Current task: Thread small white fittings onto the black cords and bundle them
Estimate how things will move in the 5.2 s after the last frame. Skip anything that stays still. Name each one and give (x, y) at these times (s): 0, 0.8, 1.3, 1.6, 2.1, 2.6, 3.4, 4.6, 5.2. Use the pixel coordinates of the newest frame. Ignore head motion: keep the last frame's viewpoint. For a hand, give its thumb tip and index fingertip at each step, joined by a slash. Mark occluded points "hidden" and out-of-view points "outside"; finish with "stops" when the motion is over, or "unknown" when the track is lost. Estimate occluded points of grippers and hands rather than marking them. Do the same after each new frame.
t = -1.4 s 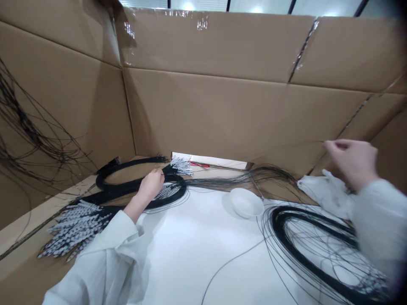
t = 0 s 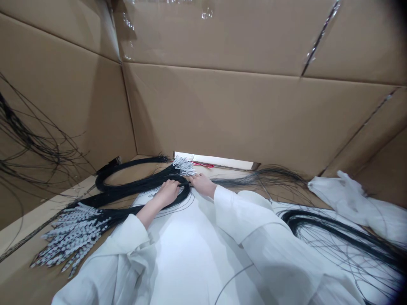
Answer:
thin bundle of black cords with white fittings: (219, 181) (190, 172) (187, 172) (187, 172) (188, 174) (189, 173) (190, 171) (197, 160) (203, 161)
left hand: (182, 190)/(181, 185) (180, 176)/(179, 181) (179, 177)/(182, 185) (181, 178)/(184, 184) (181, 178)/(185, 188) (183, 185)/(189, 190) (186, 187)/(189, 189) (165, 176)/(164, 179) (157, 178)/(154, 180)
right hand: (190, 186)/(188, 180) (196, 171)/(193, 170) (196, 170)/(195, 169) (197, 169)/(194, 167) (197, 171)/(195, 169) (197, 169)/(197, 168) (199, 165)/(199, 165) (221, 155)/(222, 156) (242, 153)/(240, 154)

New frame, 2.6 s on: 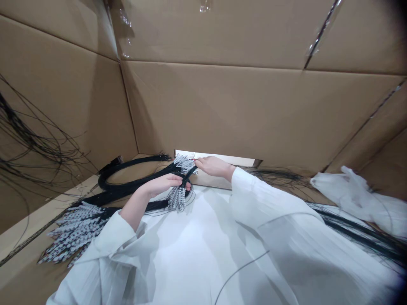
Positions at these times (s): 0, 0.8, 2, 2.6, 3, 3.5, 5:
thin bundle of black cords with white fittings: (191, 171) (192, 169) (198, 158) (204, 159) (211, 163) (221, 165) (226, 177)
left hand: (185, 183)/(191, 188) (188, 184)/(191, 187) (167, 174)/(166, 177) (159, 176)/(156, 178) (164, 180)/(159, 182) (163, 182)/(159, 185) (166, 187)/(163, 187)
right hand: (199, 167)/(199, 166) (201, 163)/(201, 163) (223, 152)/(224, 154) (244, 150)/(242, 151) (259, 154)/(257, 154) (268, 156)/(282, 158) (291, 158)/(291, 159)

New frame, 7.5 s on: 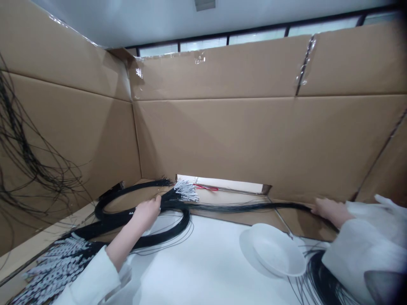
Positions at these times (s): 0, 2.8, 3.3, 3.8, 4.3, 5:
left hand: (159, 208)/(158, 203) (167, 223)/(161, 222) (171, 225)/(163, 221) unknown

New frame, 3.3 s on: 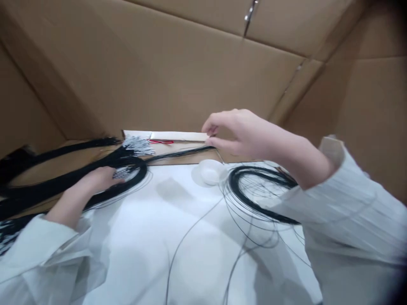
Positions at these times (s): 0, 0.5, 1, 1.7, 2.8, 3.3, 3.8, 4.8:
thin bundle of black cords with white fittings: (184, 152) hidden hidden (190, 152) (199, 152) stops
single black cord: (188, 232) (188, 232) (188, 232) (188, 232) (192, 239) (192, 212) (192, 193) (205, 201)
few loose black cords: (237, 263) (237, 263) (223, 271) (218, 262) (219, 233) (216, 217) (220, 210) (216, 210)
right hand: (209, 141)/(206, 137) (255, 275)/(241, 255) (230, 251)/(229, 254) (231, 246)/(235, 257) (232, 229)/(233, 238) (231, 214)/(227, 219) (229, 212)/(230, 218) (225, 215)/(226, 217)

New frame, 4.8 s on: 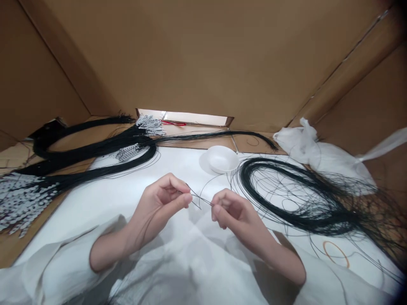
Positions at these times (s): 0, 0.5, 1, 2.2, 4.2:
few loose black cords: (202, 199) (199, 200) (200, 205) (198, 190) (274, 170)
left hand: (192, 195)/(186, 195) (196, 188)/(194, 177) (203, 200)/(202, 198) (184, 176)/(191, 181) unknown
right hand: (212, 206)/(213, 209) (202, 194)/(203, 197) (202, 204)/(206, 208) (208, 193)/(208, 199) outside

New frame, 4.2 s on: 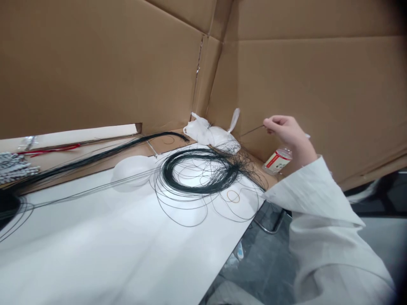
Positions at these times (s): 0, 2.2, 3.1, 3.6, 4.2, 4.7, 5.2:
few loose black cords: (143, 173) (168, 235) (168, 235) (168, 235) (168, 235) (168, 235) hidden
long black cord strands: hidden (210, 144) (207, 89) (204, 104) (195, 168) (200, 168) (186, 146)
right hand: (264, 121)/(267, 129) (213, 140)/(209, 144) (217, 91)/(221, 97) (212, 102)/(211, 109) (199, 136)/(202, 144) (186, 144)/(189, 153) (185, 137)/(191, 144)

